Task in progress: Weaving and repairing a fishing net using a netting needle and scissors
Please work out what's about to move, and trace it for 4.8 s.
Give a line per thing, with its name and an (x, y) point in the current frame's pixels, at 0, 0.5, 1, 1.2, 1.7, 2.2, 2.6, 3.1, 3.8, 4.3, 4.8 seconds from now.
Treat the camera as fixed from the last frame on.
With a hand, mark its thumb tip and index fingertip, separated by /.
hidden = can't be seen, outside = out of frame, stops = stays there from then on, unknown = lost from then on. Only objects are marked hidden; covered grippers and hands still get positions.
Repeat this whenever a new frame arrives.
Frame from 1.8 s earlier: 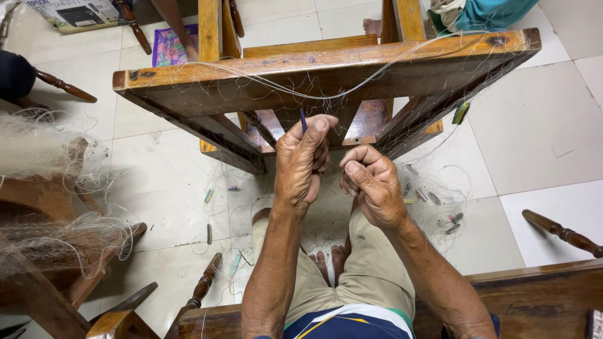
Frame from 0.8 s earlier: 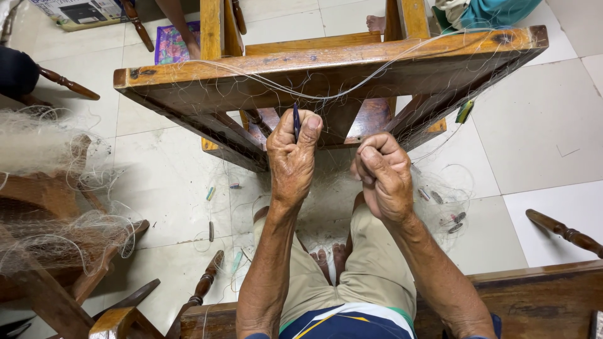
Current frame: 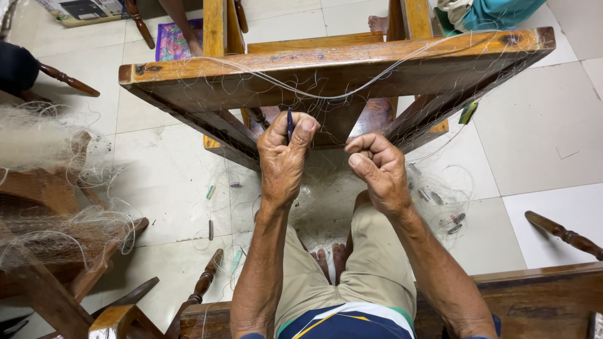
purple netting needle: (289, 125) (297, 125) (295, 131) (283, 133) (293, 159) (303, 125) (305, 130) (303, 136) (294, 134) (282, 202) (284, 252)
left hand: (313, 118)/(317, 126) (319, 119)/(322, 126) (316, 121)/(317, 120) (301, 121)/(296, 103) (313, 142)/(311, 134) (326, 123)/(335, 115) (332, 125)/(330, 125) (322, 128)/(323, 136) (316, 124)/(316, 121) (299, 195)/(308, 185) (298, 250)/(311, 242)
right hand: (352, 156)/(348, 149) (355, 137)/(337, 121) (325, 132)/(327, 133) (331, 131)/(333, 135) (335, 130)/(338, 133) (340, 133)/(343, 136) (337, 134)/(341, 137) (336, 141)/(340, 143) (345, 146)/(342, 142) (348, 157)/(344, 152) (352, 138)/(360, 111)

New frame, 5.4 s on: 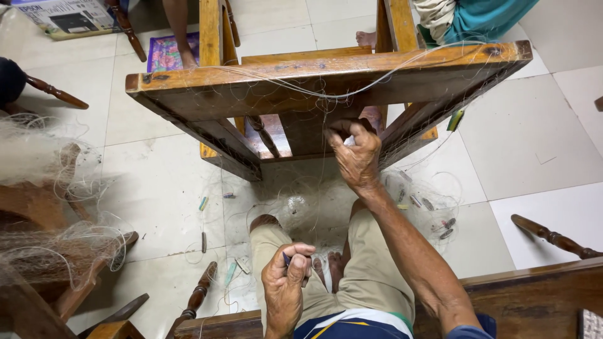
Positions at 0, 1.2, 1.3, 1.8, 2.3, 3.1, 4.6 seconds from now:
purple netting needle: (287, 260) (330, 260) (329, 262) (339, 268) (357, 264) (370, 266) (393, 260)
clear nylon fishing net: (330, 137) (334, 136) (333, 136) (332, 136) (338, 132) (345, 140) (337, 147)
left hand: (301, 255)/(312, 251) (348, 248)/(355, 247) (348, 252)/(355, 252) (359, 258)/(365, 259) (376, 256)/(379, 256) (386, 258)/(390, 257) (408, 254)/(410, 255)
right hand: (329, 130)/(333, 127) (341, 128)/(345, 118) (337, 125)/(341, 113) (331, 126)/(346, 115) (345, 134)/(341, 133) (354, 142)/(351, 142) (344, 151)/(339, 153)

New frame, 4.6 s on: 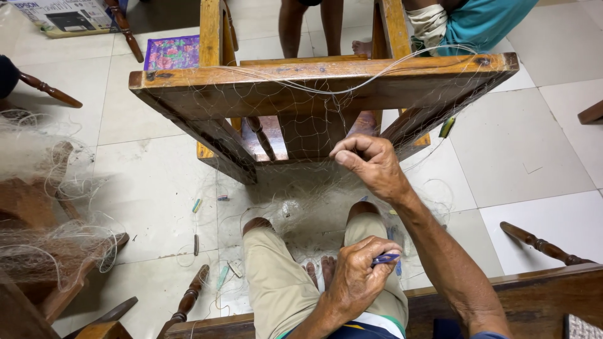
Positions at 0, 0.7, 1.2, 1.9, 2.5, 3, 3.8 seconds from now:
purple netting needle: (383, 259) (346, 261) (309, 239) (282, 139) (292, 157) (294, 142) (282, 156)
clear nylon fishing net: (332, 149) (328, 149) (332, 149) (327, 148) (325, 150) (329, 147) (317, 151)
left hand: (398, 253)/(400, 254) (362, 256)/(362, 238) (327, 223)/(328, 217) (304, 129)/(304, 131) (305, 142)/(306, 132) (301, 138)/(299, 130) (281, 156)/(292, 155)
right hand: (338, 153)/(333, 154) (319, 182)/(318, 183) (325, 189)/(319, 187) (318, 185)/(317, 178) (327, 165)/(326, 169) (334, 162)/(332, 165) (347, 151)/(328, 126)

